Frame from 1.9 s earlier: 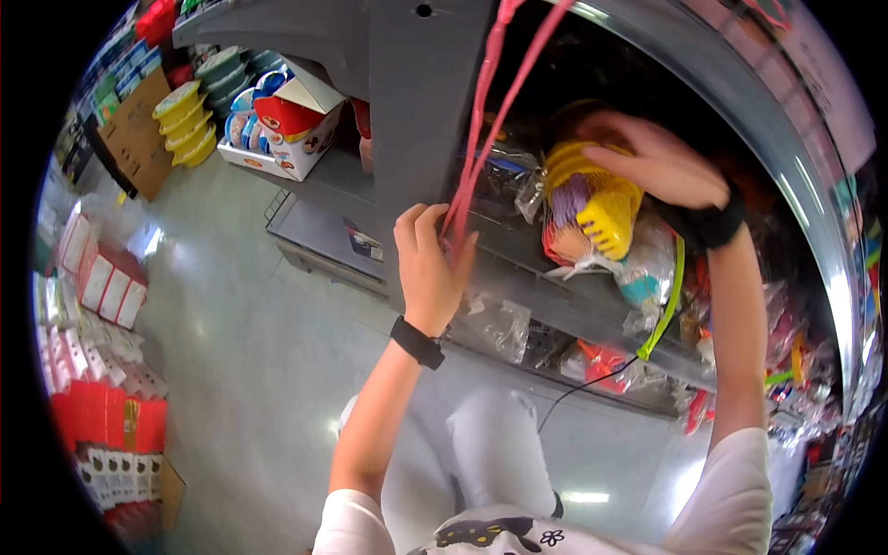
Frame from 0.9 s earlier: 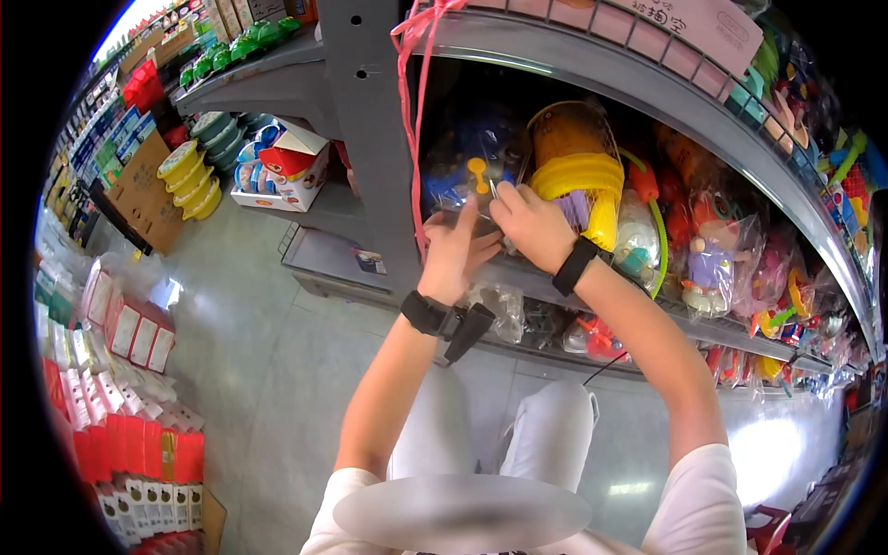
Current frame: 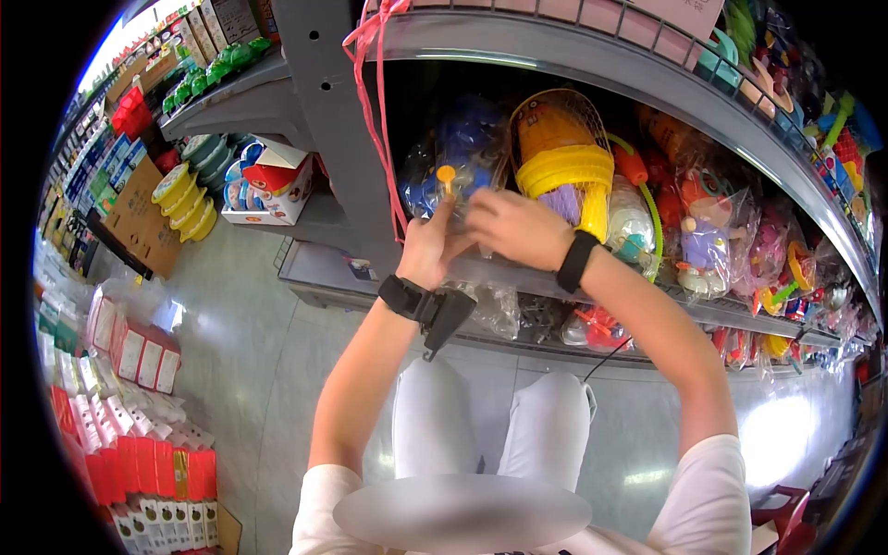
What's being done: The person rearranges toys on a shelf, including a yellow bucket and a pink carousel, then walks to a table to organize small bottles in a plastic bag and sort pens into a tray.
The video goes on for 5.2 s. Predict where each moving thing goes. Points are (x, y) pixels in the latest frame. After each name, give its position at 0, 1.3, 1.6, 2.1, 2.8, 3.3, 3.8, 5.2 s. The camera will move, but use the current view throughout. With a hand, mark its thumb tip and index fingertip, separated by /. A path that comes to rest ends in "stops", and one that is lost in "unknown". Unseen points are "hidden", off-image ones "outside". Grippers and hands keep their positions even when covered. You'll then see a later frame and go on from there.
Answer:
yellow bucket sand toy set in net: (562, 160) (562, 160) (562, 160) (551, 169) (625, 192) (552, 274) (459, 319) (572, 171)
left hand: (448, 195)/(464, 208) (454, 226)/(464, 194) (476, 227)/(495, 196) (472, 225)/(489, 191) (583, 252)/(562, 159) (517, 359)/(509, 282) (472, 406)/(459, 353) (574, 214)/(531, 143)
right hand: (480, 230)/(479, 214) (467, 124)/(437, 108) (578, 126)/(567, 109) (587, 190)/(602, 169) (729, 168)/(670, 182) (617, 337)/(610, 261) (555, 373)/(565, 272) (645, 246)/(663, 205)

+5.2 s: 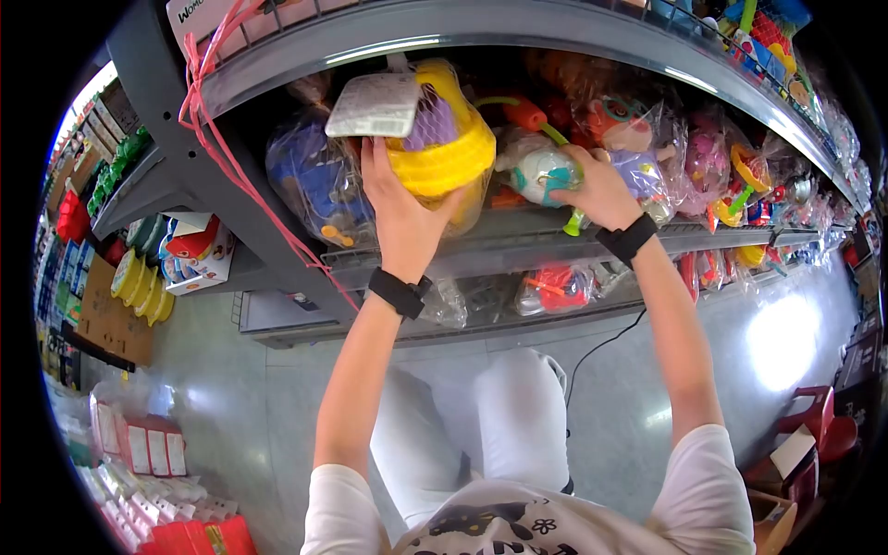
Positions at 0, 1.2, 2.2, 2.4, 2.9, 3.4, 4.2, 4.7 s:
yellow bucket sand toy set in net: (437, 146) (425, 140) (426, 123) (427, 126) (426, 140) (430, 152) (430, 141) (430, 141)
bagged white and teal astronaut toy with green handle: (541, 169) (536, 154) (515, 158) (509, 160) (514, 170) stops
left hand: (457, 188)/(380, 135) (467, 200)/(456, 132) (449, 156)/(415, 104) (442, 153)/(411, 100) (433, 169)/(391, 123) (428, 195)/(385, 151) (571, 243)/(570, 193) (627, 266)/(634, 227)
right hand: (556, 196)/(564, 147) (535, 147)/(574, 93) (531, 188)/(545, 145) (525, 184)/(539, 134) (434, 143)/(458, 80) (461, 175)/(486, 110) (666, 264)/(683, 236) (645, 233)/(655, 201)

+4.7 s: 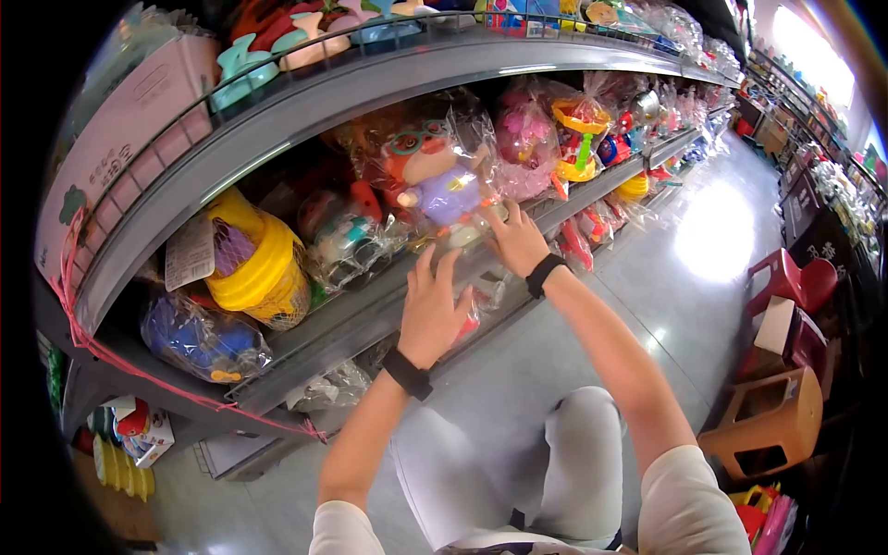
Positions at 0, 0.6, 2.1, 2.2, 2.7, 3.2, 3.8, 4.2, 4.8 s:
round pink toy in clear plastic bag: (526, 143) (526, 143) (516, 150) (514, 152) (531, 151) (583, 145) (618, 199) (557, 142) (532, 149)
left hand: (466, 291)/(455, 252) (489, 239)/(473, 209) (500, 111)/(493, 103) (492, 110)/(486, 102) (518, 102)/(506, 102) (600, 110)/(586, 104) (637, 191)/(631, 139) (585, 132)/(526, 84) (546, 128)/(511, 99)
right hand: (486, 242)/(480, 208) (550, 205)/(531, 183) (626, 164)/(621, 156) (626, 164)/(621, 156) (611, 171)/(606, 159) (579, 213)/(609, 153) (625, 234)/(620, 190) (585, 159)/(593, 123) (595, 159)/(603, 146)

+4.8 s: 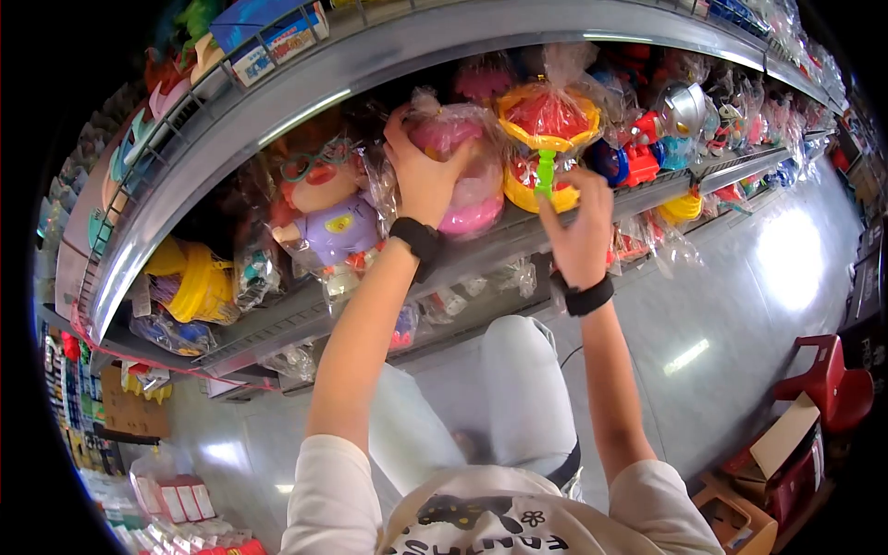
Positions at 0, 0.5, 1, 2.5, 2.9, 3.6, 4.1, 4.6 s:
silver-headed red and blue hero toy: (649, 139) (649, 139) (649, 139) (649, 139) (649, 139) (637, 120) (630, 121) (642, 142)
left hand: (470, 142)/(404, 106) (470, 154)/(389, 103) (482, 167)/(438, 106) (519, 160)/(528, 130) (492, 162)/(494, 103) (493, 169)/(491, 125) stops
right hand: (543, 198)/(563, 178) (551, 158)/(571, 145) (543, 190)/(572, 156) (550, 205)/(565, 179) (631, 174)/(676, 151) (612, 159)/(640, 146) (610, 152)/(642, 147) (651, 270)/(655, 257)

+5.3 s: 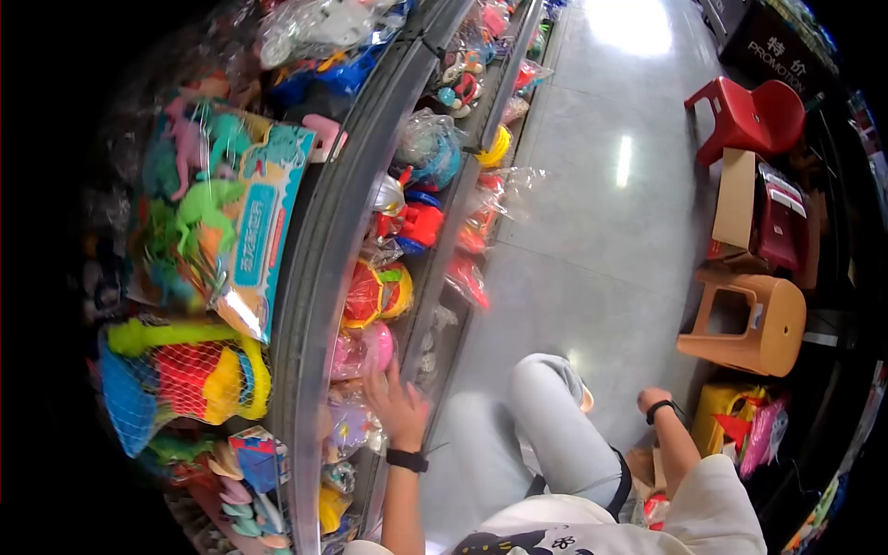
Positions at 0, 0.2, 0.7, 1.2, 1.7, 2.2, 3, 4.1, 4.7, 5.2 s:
clear bag of white toys with pink handles: (322, 28) (322, 28) (322, 28) (322, 28) (322, 28) (322, 28) (322, 28) (369, 11) outside outside
left hand: (407, 385)/(392, 361) (436, 438)/(432, 409) (529, 374)/(530, 328) outside unknown
right hand: (641, 399)/(642, 401) (656, 448)/(659, 450) (699, 343)/(692, 343) (723, 147)/(711, 142) (708, 59)/(700, 60) (672, 22)/(660, 20) outside outside outside outside

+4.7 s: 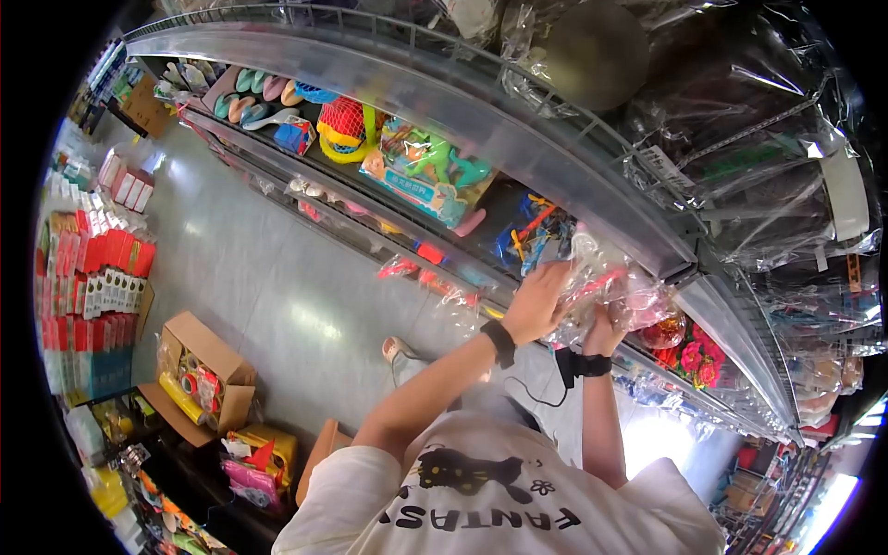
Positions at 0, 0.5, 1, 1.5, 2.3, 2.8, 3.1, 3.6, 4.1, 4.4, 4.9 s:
clear bag of white toys with pink handles: (599, 284) (563, 241) (559, 245) (559, 245) hidden hidden hidden hidden hidden hidden hidden
left hand: (574, 301)/(572, 264) (549, 238)/(517, 191) (391, 330)/(370, 295) (291, 378)/(266, 367) (145, 282)/(139, 280) (117, 279)/(114, 281) (85, 223)/(82, 222) (91, 152)/(91, 149) (112, 106)/(114, 100) (119, 73)/(121, 70) (146, 44)/(150, 41)
right hand: (599, 301)/(619, 283) (596, 241)/(616, 229) (471, 328)/(484, 299) (301, 319)/(288, 297) (178, 207)/(175, 203) unknown

